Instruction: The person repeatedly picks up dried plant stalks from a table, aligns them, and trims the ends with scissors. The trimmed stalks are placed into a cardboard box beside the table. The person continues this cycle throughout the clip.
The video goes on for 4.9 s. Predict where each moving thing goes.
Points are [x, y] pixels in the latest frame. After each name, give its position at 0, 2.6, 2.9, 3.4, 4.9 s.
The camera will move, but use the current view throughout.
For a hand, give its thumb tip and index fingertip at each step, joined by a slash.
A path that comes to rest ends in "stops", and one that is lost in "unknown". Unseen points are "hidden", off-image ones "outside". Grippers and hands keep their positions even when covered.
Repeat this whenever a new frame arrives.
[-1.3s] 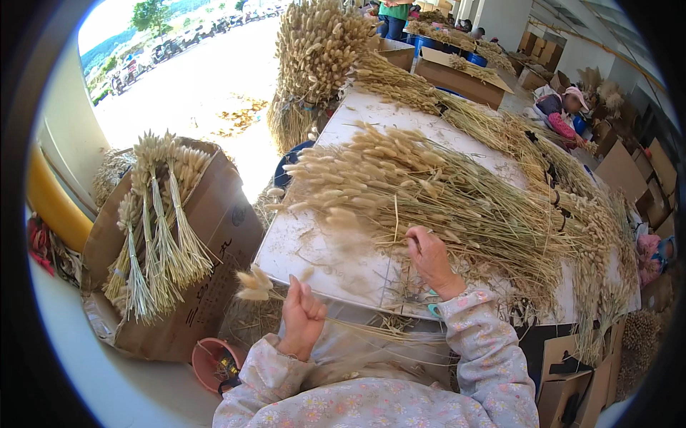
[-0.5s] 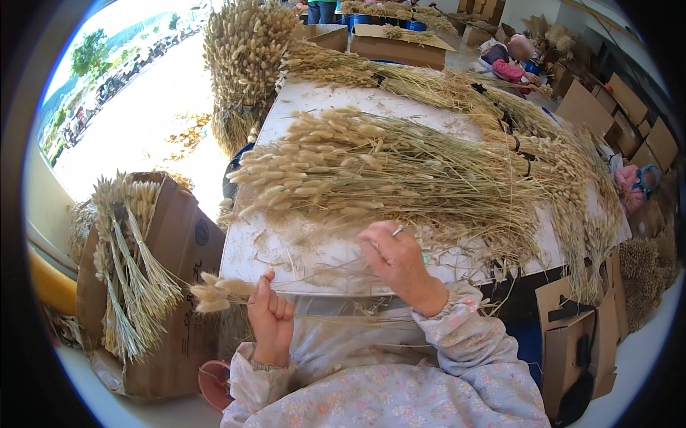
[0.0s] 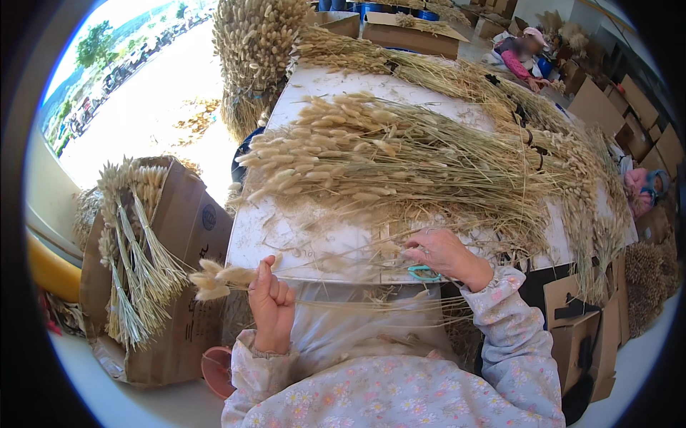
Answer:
small bunch of dried bunny tail grass: [263, 293] [251, 282] [242, 285] [233, 289] [255, 283]
left hand: [260, 265]/[270, 260] [243, 257]/[257, 250] [229, 258]/[241, 252] [228, 264]/[241, 258] [276, 264]/[276, 254]
right hand: [409, 253]/[412, 251] [438, 238]/[436, 236] [495, 232]/[493, 221] [346, 282]/[329, 246] [347, 273]/[343, 268]

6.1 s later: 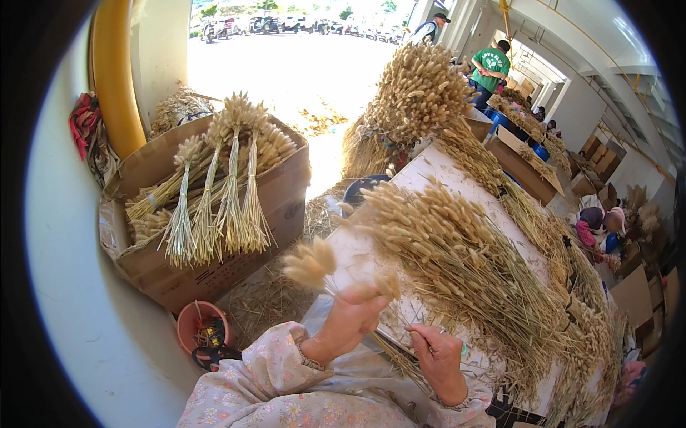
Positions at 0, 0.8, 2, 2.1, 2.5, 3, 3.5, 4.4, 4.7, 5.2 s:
small bunch of dried bunny tail grass: [343, 297] [352, 301] [371, 291] [371, 293] [380, 306] [348, 311] [336, 326] [330, 328] stops
left hand: [385, 299]/[386, 298] [394, 306]/[395, 302] [397, 277]/[411, 275] [399, 284]/[414, 277] [408, 316]/[426, 305] [335, 276]/[354, 294] [316, 285]/[323, 307] [322, 291]/[327, 317] [328, 293]/[332, 319] [319, 288]/[325, 310]
right hand: [413, 336]/[412, 328] [407, 329]/[404, 316] [463, 335]/[464, 331] [466, 334]/[465, 330] [418, 343]/[418, 336] [378, 358]/[387, 340] [420, 386]/[429, 373] [432, 371]/[441, 367] [453, 363]/[456, 360] [610, 300]/[612, 292]

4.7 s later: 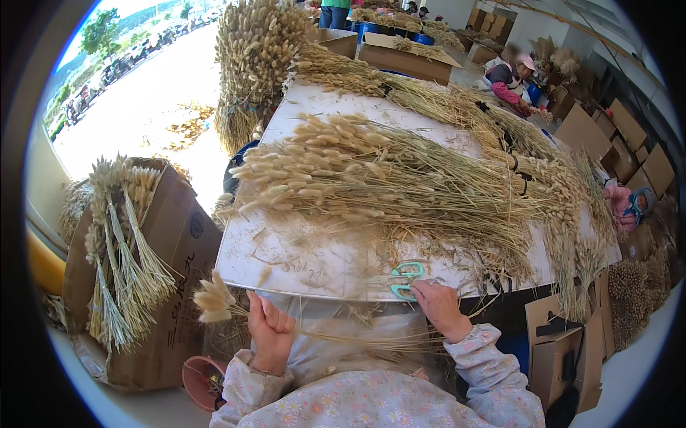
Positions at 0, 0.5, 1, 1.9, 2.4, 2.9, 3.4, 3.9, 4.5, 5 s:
small bunch of dried bunny tail grass: [268, 322] [272, 321] [280, 319] [275, 287] [305, 288] [287, 232] [285, 234] [290, 272] [283, 271] [289, 250]
left hand: [245, 293]/[264, 315] [240, 291]/[257, 309] [246, 286]/[262, 307] [240, 242]/[248, 263] [271, 238]/[279, 259] [301, 240]/[309, 259] [298, 235]/[309, 253] [293, 250]/[304, 270] [291, 252]/[301, 270] [299, 242]/[308, 258]
right hand: [415, 288]/[416, 283] [561, 153]/[559, 141] [382, 368]/[378, 361] [385, 401]/[383, 404] [383, 376]/[381, 379] [409, 294]/[408, 299] [421, 239]/[420, 243] [426, 226]/[424, 227] [433, 251]/[431, 252] [425, 289]/[425, 292]

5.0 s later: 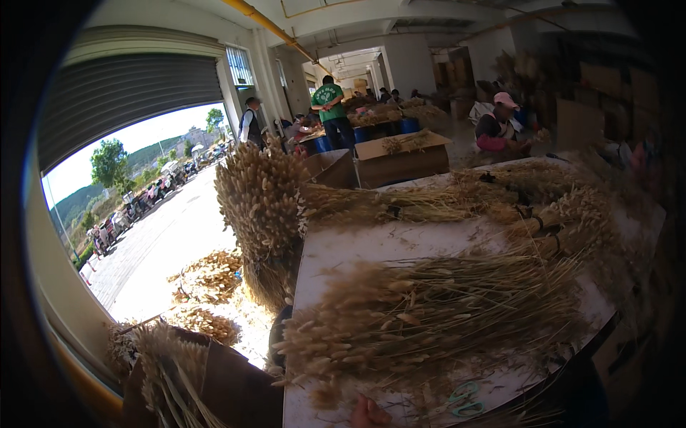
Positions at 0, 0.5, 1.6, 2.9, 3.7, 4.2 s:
small bunch of dried bunny tail grass: [348, 404] [346, 409] [351, 427] outside outside [320, 427]
left hand: [355, 395]/[367, 407] [354, 397]/[365, 409] [337, 407]/[354, 421] [336, 414]/outside [339, 409]/[351, 408] [316, 408]/[321, 397]
right hand: [489, 391]/[491, 391] [490, 410]/[493, 410] [506, 362]/[504, 363] [472, 294]/[470, 288] [452, 335]/[450, 331] [451, 379]/[444, 377]

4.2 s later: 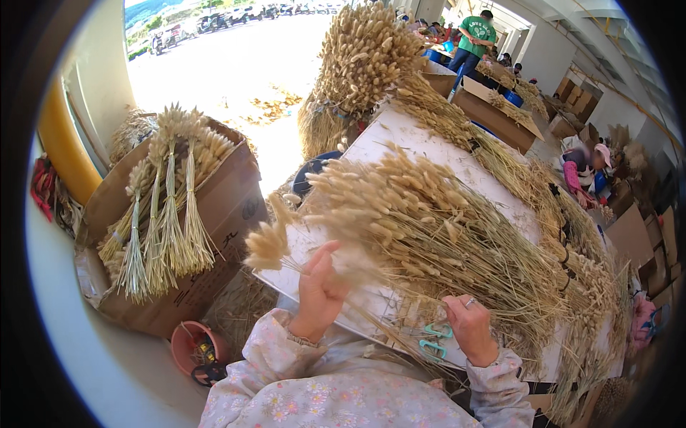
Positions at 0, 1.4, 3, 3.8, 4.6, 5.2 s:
small bunch of dried bunny tail grass: [311, 278] [337, 271] [295, 281] [284, 283] stops
left hand: [325, 254]/[335, 246] [371, 268]/[378, 261] [284, 248]/[294, 243] [268, 248]/[278, 240] stops
right hand: [449, 309]/[447, 302] [363, 268]/[362, 234] [515, 325]/[516, 322] [484, 331]/[485, 329] [482, 364]/[483, 364] [547, 339]/[545, 336]

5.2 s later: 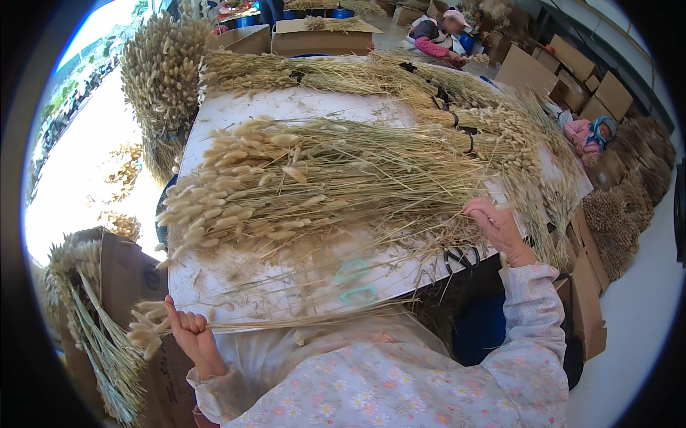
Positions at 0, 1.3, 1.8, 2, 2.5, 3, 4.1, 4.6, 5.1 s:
small bunch of dried bunny tail grass: [198, 325] [181, 312] [182, 315] [176, 320] [180, 315] [183, 311] [196, 299] [210, 311] [198, 324]
left hand: [165, 307]/[166, 295] [167, 284]/[172, 277] [180, 287]/[190, 282] [179, 290]/[190, 285] unknown
right hand: [476, 212]/[472, 211] [397, 267]/[407, 266] [339, 288]/[326, 268] [283, 297]/[273, 283] [288, 282]/[285, 287] [285, 297]/[277, 282] [288, 303]/[284, 306] [272, 322]/[265, 320] [261, 329]/[254, 312]

